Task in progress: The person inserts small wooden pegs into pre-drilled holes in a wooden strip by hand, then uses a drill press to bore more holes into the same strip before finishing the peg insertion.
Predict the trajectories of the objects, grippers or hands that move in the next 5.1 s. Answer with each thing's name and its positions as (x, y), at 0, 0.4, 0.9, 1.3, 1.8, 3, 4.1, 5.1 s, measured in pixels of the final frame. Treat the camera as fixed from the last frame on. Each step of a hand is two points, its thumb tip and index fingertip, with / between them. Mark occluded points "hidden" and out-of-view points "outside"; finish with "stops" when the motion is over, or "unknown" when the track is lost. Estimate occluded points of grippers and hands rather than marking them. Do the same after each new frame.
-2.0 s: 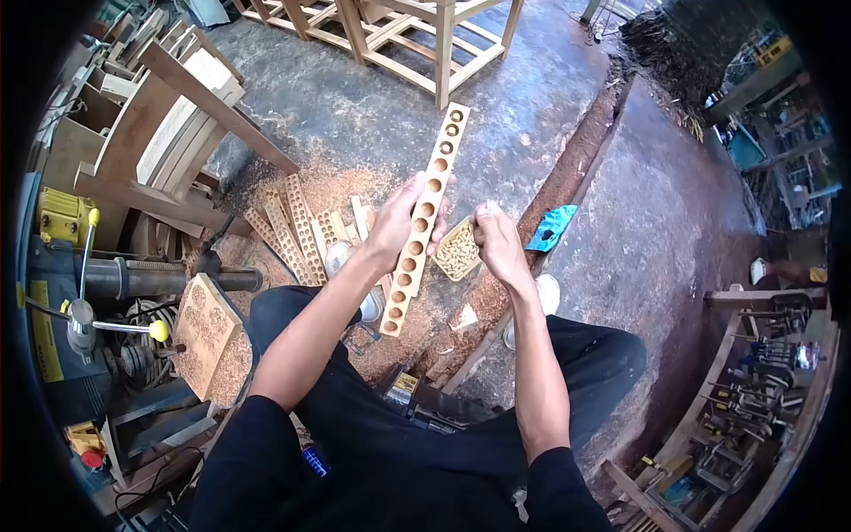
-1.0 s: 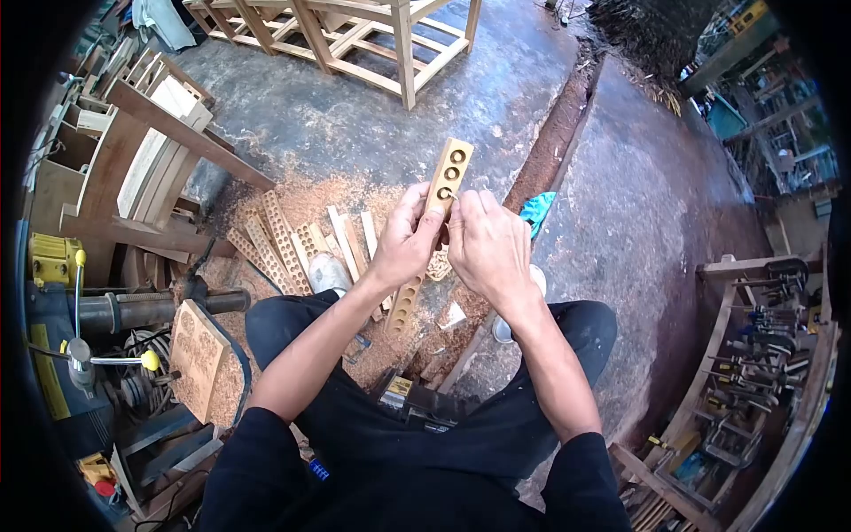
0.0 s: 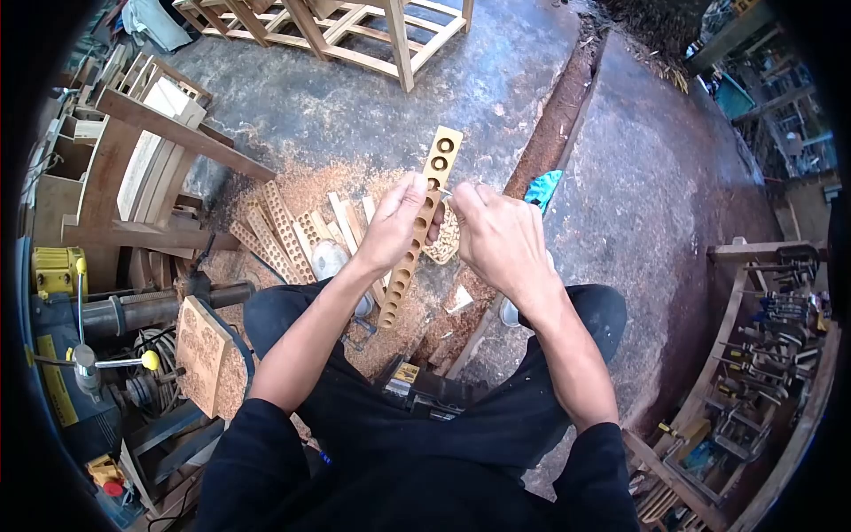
wooden strip with a row of drilled holes: (418, 233) (420, 241) (404, 235) (393, 240) (410, 244) (388, 261) (383, 285) (400, 265)
left hand: (423, 178)/(439, 192) (424, 182)/(435, 194) (445, 226)/(441, 191) (434, 225)/(427, 196) (446, 232)/(446, 196) (396, 191)/(409, 198) (417, 221)/(419, 219) (413, 199)/(426, 190)
right hand: (462, 212)/(471, 206) (447, 207)/(451, 207) (461, 197)/(447, 186) (452, 212)/(446, 205) (455, 220)/(450, 208) (423, 202)/(428, 199) (429, 235)/(433, 238) (433, 214)/(441, 215)

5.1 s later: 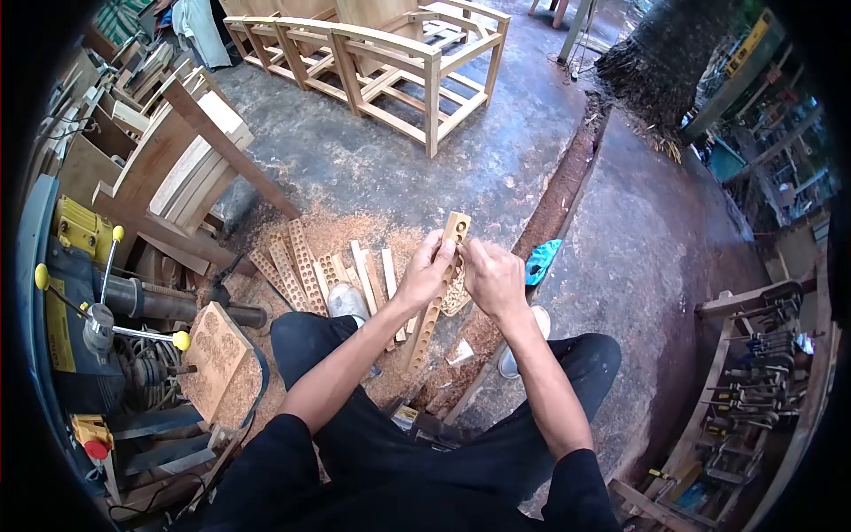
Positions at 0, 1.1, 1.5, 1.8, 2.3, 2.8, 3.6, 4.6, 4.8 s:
wooden strip with a row of drilled holes: (435, 295) (426, 284) (434, 297) (429, 296) (426, 295) (432, 303) (404, 280) stops
small thin metal pick: hidden (480, 252) hidden hidden hidden hidden hidden (478, 260) (478, 280)
left hand: (453, 243)/(461, 238) (460, 258)/(459, 227) (454, 246)/(462, 232) (455, 241)/(466, 241) (441, 233)/(460, 241) (445, 238)/(455, 244) (445, 267)/(454, 239) (437, 232)/(434, 217) (426, 226)/(429, 237)
right hand: (468, 255)/(474, 256) (465, 249)/(495, 259) (475, 249)/(489, 264) (476, 255)/(487, 256) (465, 255)/(465, 248) (457, 255)/(461, 255) (465, 258)/(457, 251) (476, 260)/(474, 264) (468, 276)/(471, 281)

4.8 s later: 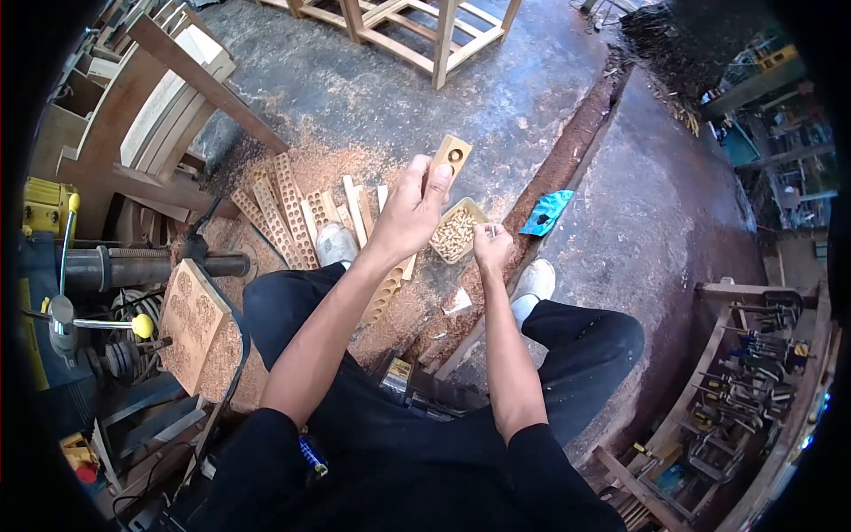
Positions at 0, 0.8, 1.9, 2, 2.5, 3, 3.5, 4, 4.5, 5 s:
wooden strip with a row of drilled holes: (412, 233) (441, 255) (424, 277) (428, 274) (415, 245) (410, 214) (436, 224) (369, 185) (318, 244) (323, 244)
small thin metal pick: (489, 230) (480, 189) (503, 214) (510, 192) hidden hidden hidden hidden (634, 306) (612, 295)
left hand: (446, 167)/(447, 181) (463, 193)/(469, 175) (478, 194)/(492, 215) (478, 195)/(489, 211) (480, 226)/(464, 205) (437, 167)/(430, 151) (434, 189)/(437, 184) (354, 200)/(368, 195) (322, 234)/(314, 232) (443, 240)/(433, 242)
right hand: (479, 225)/(482, 230) (483, 200)/(491, 198) (525, 223)/(526, 222) (524, 209)/(528, 213) (490, 208)/(481, 210) (481, 256)/(475, 256) (474, 275)/(475, 279) (592, 323)/(583, 323) (630, 309)/(624, 308) (609, 297)/(603, 297)

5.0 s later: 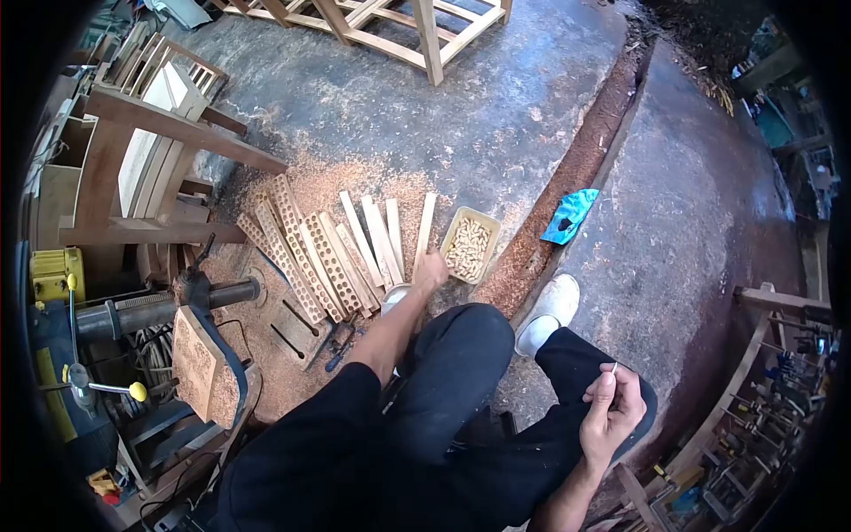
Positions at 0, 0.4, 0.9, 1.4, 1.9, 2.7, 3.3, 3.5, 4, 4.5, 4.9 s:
plain wooden strip: (360, 238) (360, 238) (359, 238) (297, 287) (264, 479) (236, 440) (238, 435) (236, 429) (239, 430) (236, 425) (233, 423)
small thin metal pick: (614, 368) (609, 367) (613, 391) hidden hidden hidden hidden hidden hidden hidden hidden
drill press feed handle with yellow knobs: (77, 379) (77, 379) (77, 379) (77, 379) (77, 379) (77, 379) (77, 379) (77, 379) (77, 379) (77, 379) (80, 305)
left hand: (446, 261)/(437, 262) (397, 269)/(384, 266) (389, 274)/(372, 268) (281, 307)/(302, 308) (269, 484)/(276, 475) (238, 448)/(242, 438) (238, 445)/(241, 435) (238, 443)/(241, 431) (238, 443)/(240, 431) (241, 442)/(238, 425) (236, 439)/(232, 422)
right hand: (609, 373)/(602, 370) (602, 371)/(598, 370) (611, 395)/(610, 379) (538, 368)/(544, 374) (262, 383)/(260, 379) (241, 404)/(238, 401) (165, 439)/(156, 431) unknown

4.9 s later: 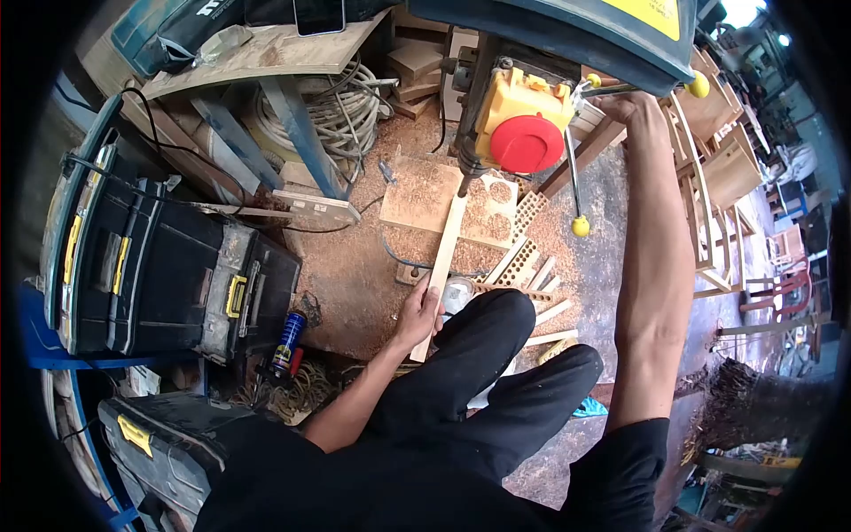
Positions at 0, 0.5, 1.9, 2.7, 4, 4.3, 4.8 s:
drill press feed handle with yellow knobs: (580, 96) (590, 114) (578, 109) (573, 99) (577, 107) (579, 105) (573, 102)
right hand: (618, 48)/(598, 59) (658, 23)/(651, 30) (638, 88)/(654, 85) (639, 81)/(646, 73) (604, 176)/(617, 176) (605, 175)/(618, 175) (625, 66)/(642, 65)

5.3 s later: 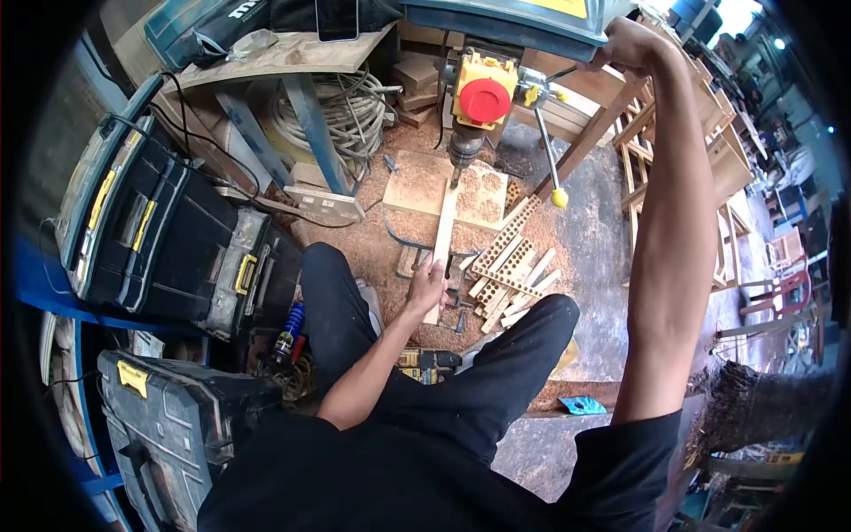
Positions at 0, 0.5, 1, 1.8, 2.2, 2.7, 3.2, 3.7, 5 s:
left hand: (441, 263)/(439, 250) (443, 261)/(445, 252) (443, 262)/(442, 250) (443, 261)/(442, 250) (442, 269)/(433, 246) (439, 265)/(431, 242) (444, 257)/(434, 235) stops
right hand: (591, 66)/(597, 58) (596, 67)/(612, 60) (586, 74)/(602, 64) (566, 134)/(578, 136) (563, 144)/(573, 144) (594, 43)/(607, 55) (588, 61)/(606, 58) (581, 75)/(603, 74) (564, 138)/(573, 132)

